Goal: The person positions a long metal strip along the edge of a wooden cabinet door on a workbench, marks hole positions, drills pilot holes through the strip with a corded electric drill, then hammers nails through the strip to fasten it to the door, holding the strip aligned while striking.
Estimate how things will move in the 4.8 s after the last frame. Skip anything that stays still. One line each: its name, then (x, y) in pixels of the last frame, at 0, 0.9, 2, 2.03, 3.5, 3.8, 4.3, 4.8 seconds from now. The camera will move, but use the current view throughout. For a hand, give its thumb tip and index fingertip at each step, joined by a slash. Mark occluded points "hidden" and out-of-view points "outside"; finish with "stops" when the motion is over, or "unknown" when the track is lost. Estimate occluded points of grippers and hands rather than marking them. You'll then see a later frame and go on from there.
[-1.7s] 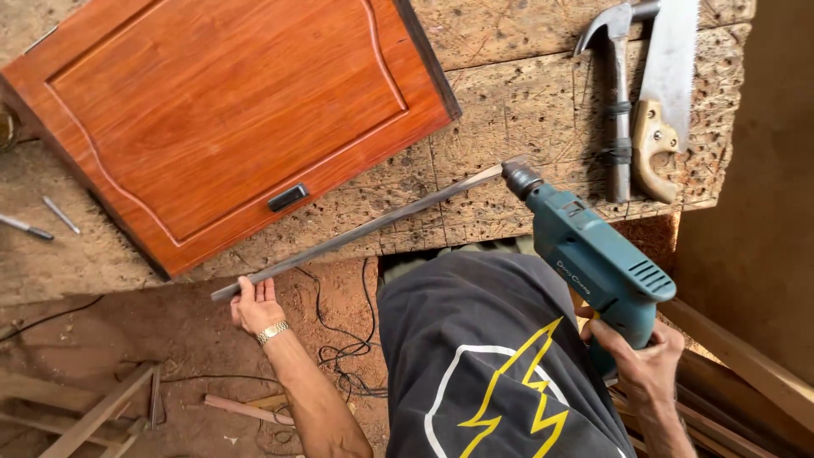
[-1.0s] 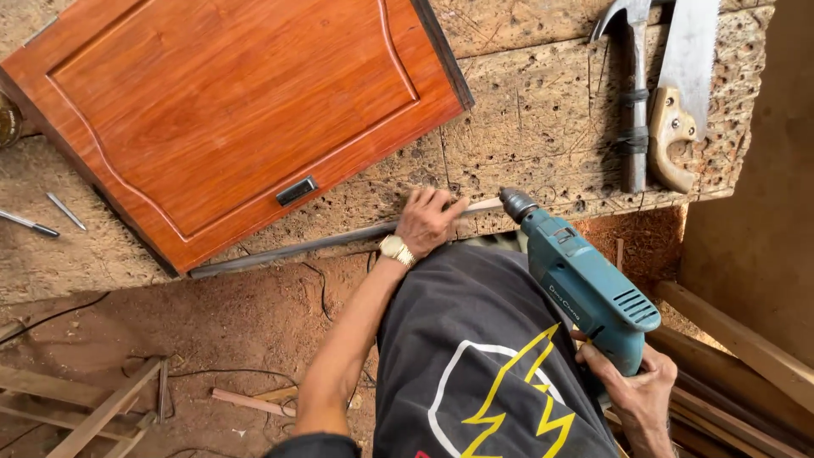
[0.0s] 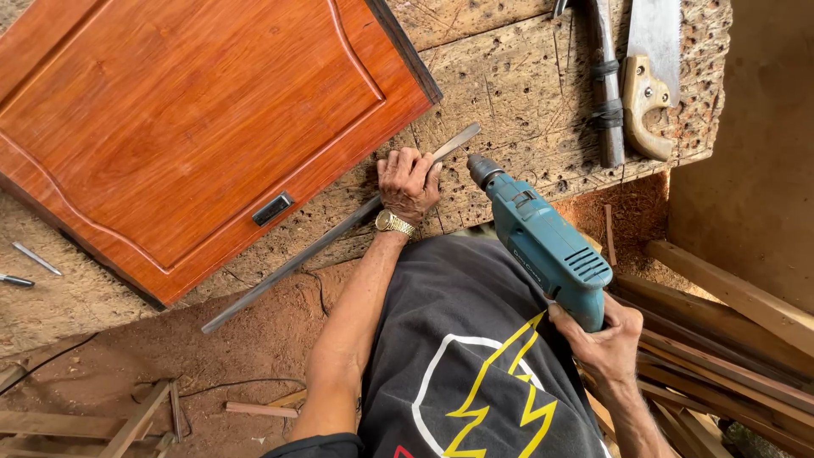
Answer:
long thin gray metal strip: (351, 221) (353, 217) (367, 197) stops
teal corded electric drill: (543, 242) (539, 234) (508, 242) (508, 239) (516, 254) (516, 249) stops
right hand: (554, 308)/(561, 293) (553, 299)/(557, 288) (504, 300)/(537, 269) (503, 299)/(538, 259) (538, 318)/(556, 274) (539, 313)/(558, 264) (535, 311)/(546, 269) (532, 307)/(544, 272)

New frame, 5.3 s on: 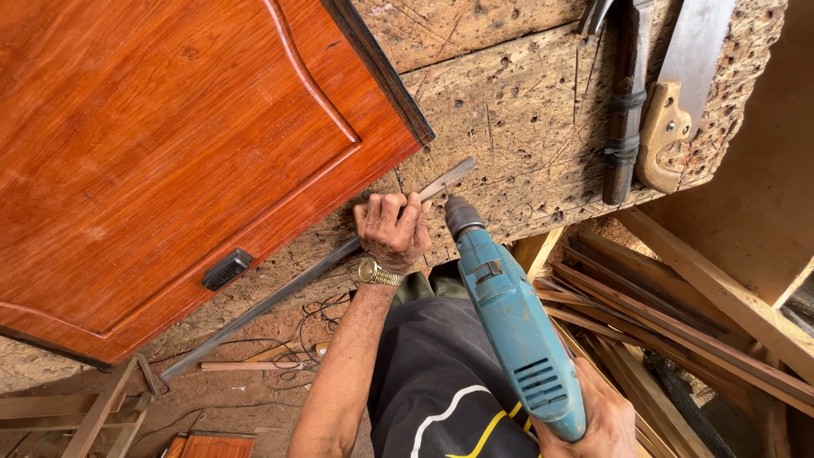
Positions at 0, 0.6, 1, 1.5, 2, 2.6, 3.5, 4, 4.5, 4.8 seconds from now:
long thin gray metal strip: (331, 258) (322, 253) (321, 260) (309, 261) (301, 275) (299, 273) (301, 262) stops
teal corded electric drill: (509, 314) (571, 367) (480, 361) (415, 394) (399, 401) (403, 389) (403, 375) (400, 377) (404, 362) (400, 365)
left hand: (422, 204)/(417, 194) (424, 187)/(416, 185) (343, 271)/(304, 257) (295, 282)/(277, 274) (298, 286)/(283, 282) (305, 279)/(281, 266) (308, 269)/(291, 262) (307, 268)/(290, 261) (308, 263)/(292, 258) (310, 258)/(295, 256)
right hand: (528, 400)/(540, 355) (540, 426)/(558, 401) (481, 454)/(497, 433) outside/(442, 447) outside/(428, 454) outside/(432, 445) (417, 454)/(431, 434) (415, 454)/(428, 432) (399, 447)/(430, 422) (402, 450)/(423, 428)

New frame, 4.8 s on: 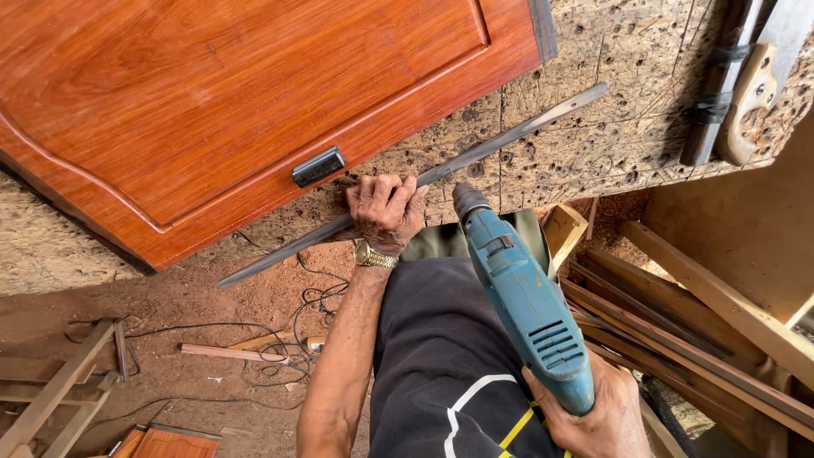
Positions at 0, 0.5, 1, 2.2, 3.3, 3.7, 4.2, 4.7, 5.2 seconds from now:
long thin gray metal strip: (417, 182) (417, 180) (419, 177) (419, 177) (421, 176) (419, 172) (446, 150) (468, 125) (459, 132)
teal corded electric drill: (521, 291) (523, 286) (519, 287) (517, 283) (512, 278) (506, 268) (607, 321) (506, 305) (460, 306)
left hand: (428, 184)/(413, 179) (427, 183)/(415, 178) (426, 184)/(415, 178) (427, 184)/(415, 176) (426, 182)/(416, 175) (427, 179)/(416, 174) (454, 150)/(446, 141) (359, 197)/(336, 185) (363, 195)/(349, 184)
right hand: (526, 372)/(545, 353) (538, 372)/(547, 343) (534, 369)/(542, 336) (536, 370)/(540, 334) (530, 368)/(539, 331) (518, 355)/(531, 327) (603, 409)/(619, 386) (520, 391)/(535, 367) (470, 388)/(488, 367)

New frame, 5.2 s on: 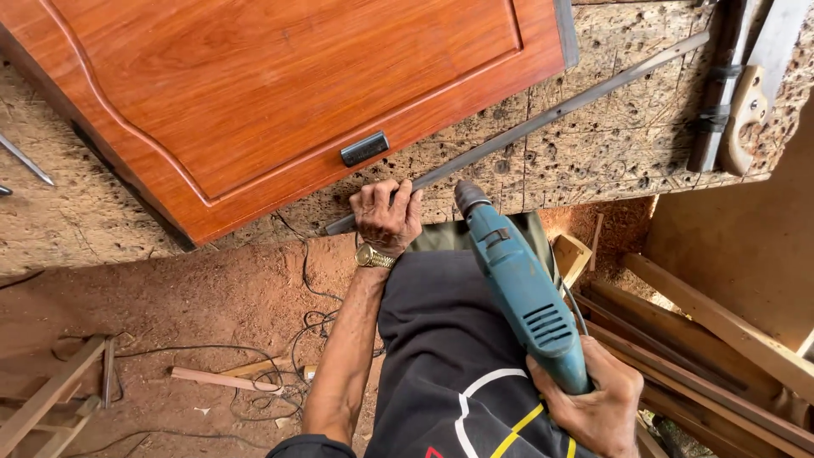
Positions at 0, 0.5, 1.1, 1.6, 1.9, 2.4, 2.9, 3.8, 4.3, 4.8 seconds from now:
teal corded electric drill: (519, 282) (529, 273) (526, 269) (528, 272) (529, 270) (524, 268) (529, 263) (538, 258) (535, 258) (531, 255)
right hand: (532, 357)/(549, 338) (541, 349)/(559, 326) (537, 345)/(556, 316) (540, 346)/(557, 319) (541, 344)/(558, 317) (532, 340)/(547, 316) (541, 338)/(556, 308) (565, 331)/(571, 302) (562, 335)/(568, 311) (555, 327)/(561, 301)

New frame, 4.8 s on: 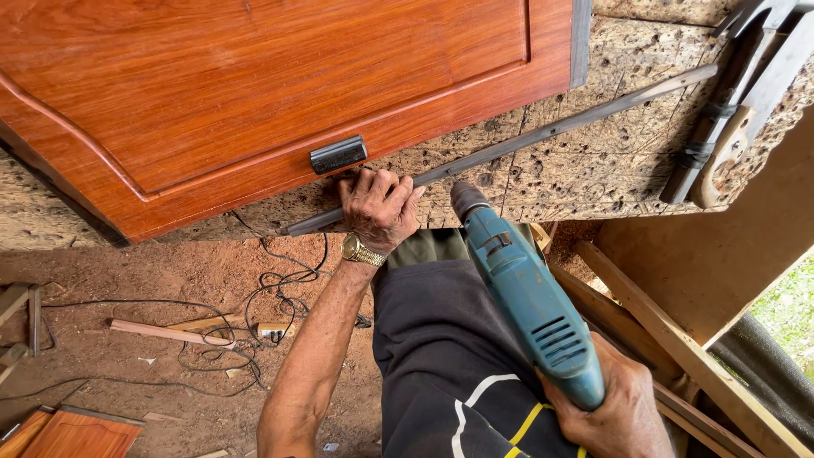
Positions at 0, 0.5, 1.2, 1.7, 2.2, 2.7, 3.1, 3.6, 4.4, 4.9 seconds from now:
long thin gray metal strip: (505, 148) (505, 145) (506, 144) (490, 173) (469, 156) (464, 159) (462, 159) stops
teal corded electric drill: (524, 290) (516, 288) (516, 278) (512, 355) (392, 363) (385, 359) (382, 358) stops
left hand: (422, 190)/(410, 183) (420, 188)/(408, 182) (417, 187)/(406, 182) (362, 237)/(325, 218) (305, 229)/(285, 220) stops
right hand: (542, 373)/(551, 345) (531, 368)/(543, 346) (530, 370)/(541, 346) (507, 435)/(522, 411) (402, 445)/(416, 425) (389, 439)/(406, 415) stops

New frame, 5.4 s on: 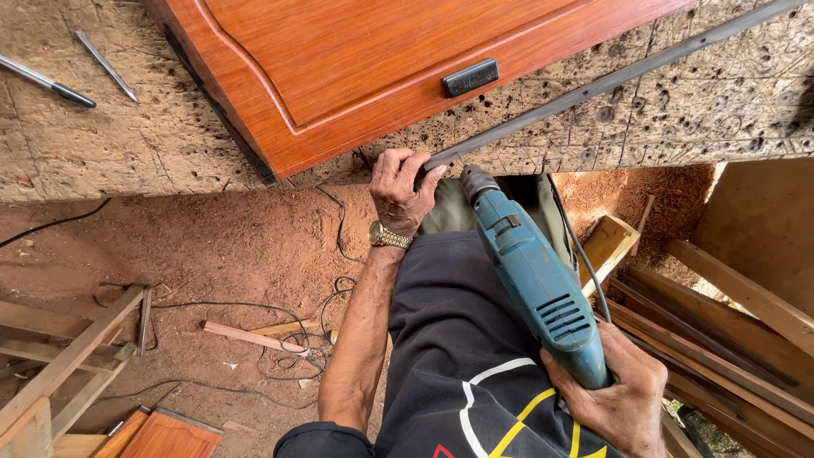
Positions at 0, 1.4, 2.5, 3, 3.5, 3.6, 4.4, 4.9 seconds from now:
long thin gray metal strip: (608, 81) (606, 81) (614, 69) (613, 66) (617, 70) stops
left hand: (444, 167)/(426, 155) (443, 166)/(429, 155) (451, 163)/(436, 146) (444, 156)/(438, 152) stops
right hand: (547, 351)/(565, 326) (549, 348)/(568, 322) (551, 339)/(568, 312) (551, 343)/(566, 307) stops

